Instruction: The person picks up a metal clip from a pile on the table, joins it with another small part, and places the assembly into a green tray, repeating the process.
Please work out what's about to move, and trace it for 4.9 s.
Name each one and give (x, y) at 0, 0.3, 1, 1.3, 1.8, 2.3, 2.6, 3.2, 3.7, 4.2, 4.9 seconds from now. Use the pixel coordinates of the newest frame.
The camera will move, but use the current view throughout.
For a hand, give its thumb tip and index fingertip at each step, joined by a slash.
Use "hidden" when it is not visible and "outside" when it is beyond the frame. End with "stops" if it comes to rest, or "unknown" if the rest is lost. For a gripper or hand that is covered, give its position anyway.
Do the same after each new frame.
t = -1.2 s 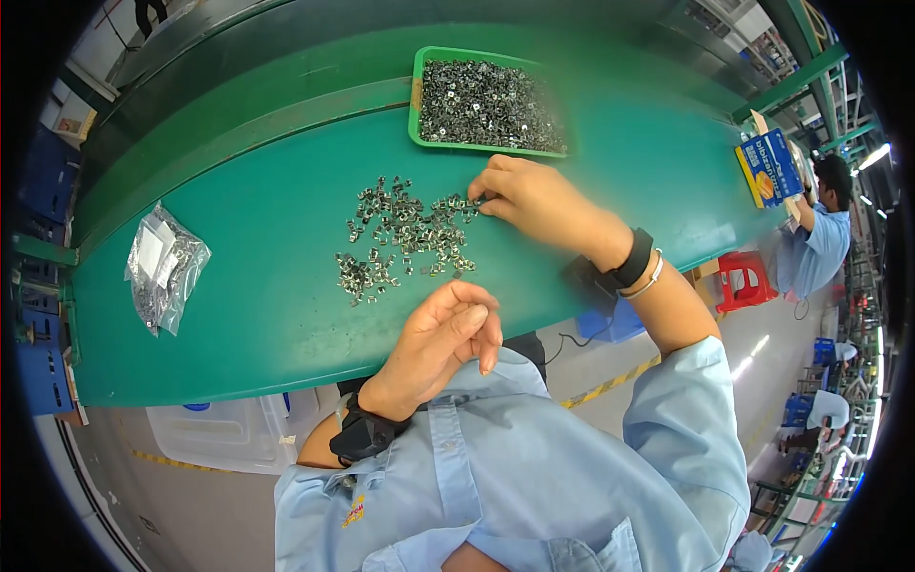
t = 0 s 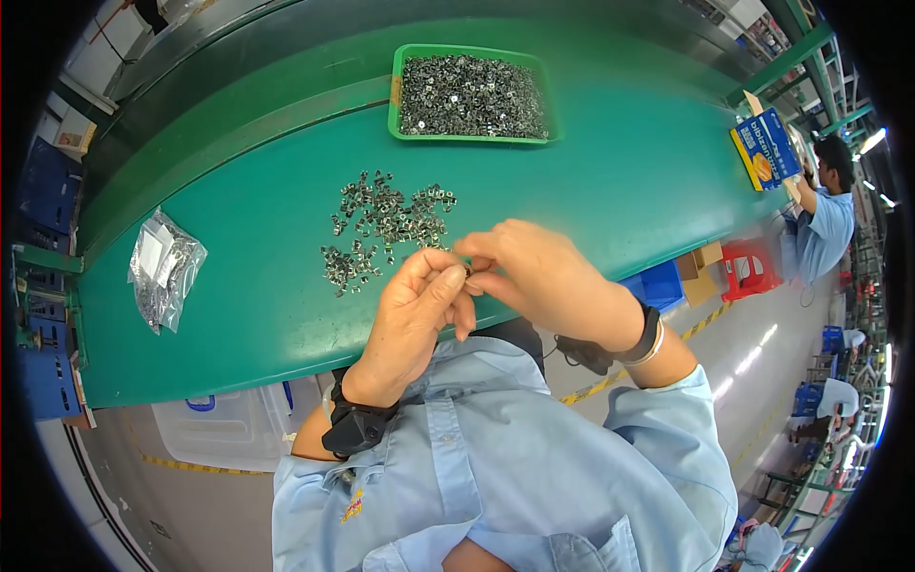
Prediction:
small metal clip: (467, 272) (467, 275) (466, 286) (470, 298) (473, 293) (472, 302) (474, 296) (486, 256) hidden hidden hidden
small metal clip: hidden hidden hidden hidden hidden hidden hidden hidden (456, 191) (462, 228) (468, 282)
left hand: (452, 268)/(464, 271) (448, 274)/(464, 277) (452, 282)/(461, 285) (452, 290)/(459, 299) (451, 286)/(461, 297) (454, 291)/(457, 302) (455, 285)/(462, 299) (449, 277)/(462, 283) (438, 282)/(454, 282) (438, 275)/(455, 275) (450, 280)/(471, 285)
right hand: (476, 281)/(461, 253) (477, 285)/(478, 270) (476, 293)/(478, 280) (476, 304)/(478, 292) (478, 299)/(484, 287) (475, 305)/(481, 298) (477, 302)/(485, 293) (491, 255)/(495, 246) (480, 183)/(474, 172) (475, 233)/(469, 219) (479, 286)/(482, 274)

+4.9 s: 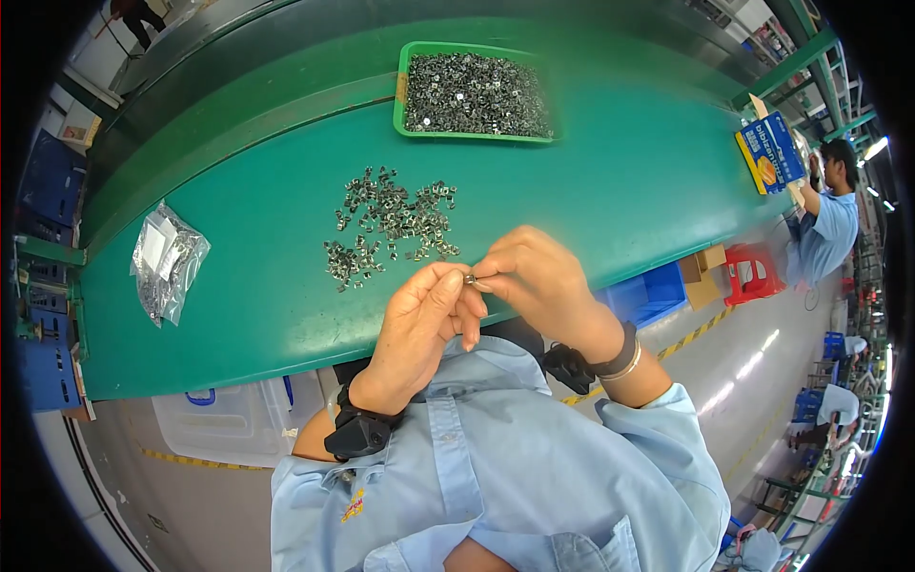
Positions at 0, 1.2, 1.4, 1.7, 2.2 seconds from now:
small metal clip: (470, 279) (480, 291) (485, 294) (484, 303) (494, 258)
left hand: (452, 276)/(474, 282) (468, 285)/(473, 294) (463, 286)/(473, 293) (463, 291)/(471, 296) (459, 282)/(466, 287)
right hand: (482, 283)/(484, 271) (488, 298)/(491, 286) (488, 302)/(495, 289) (487, 307)/(493, 297) (492, 276)/(497, 268)

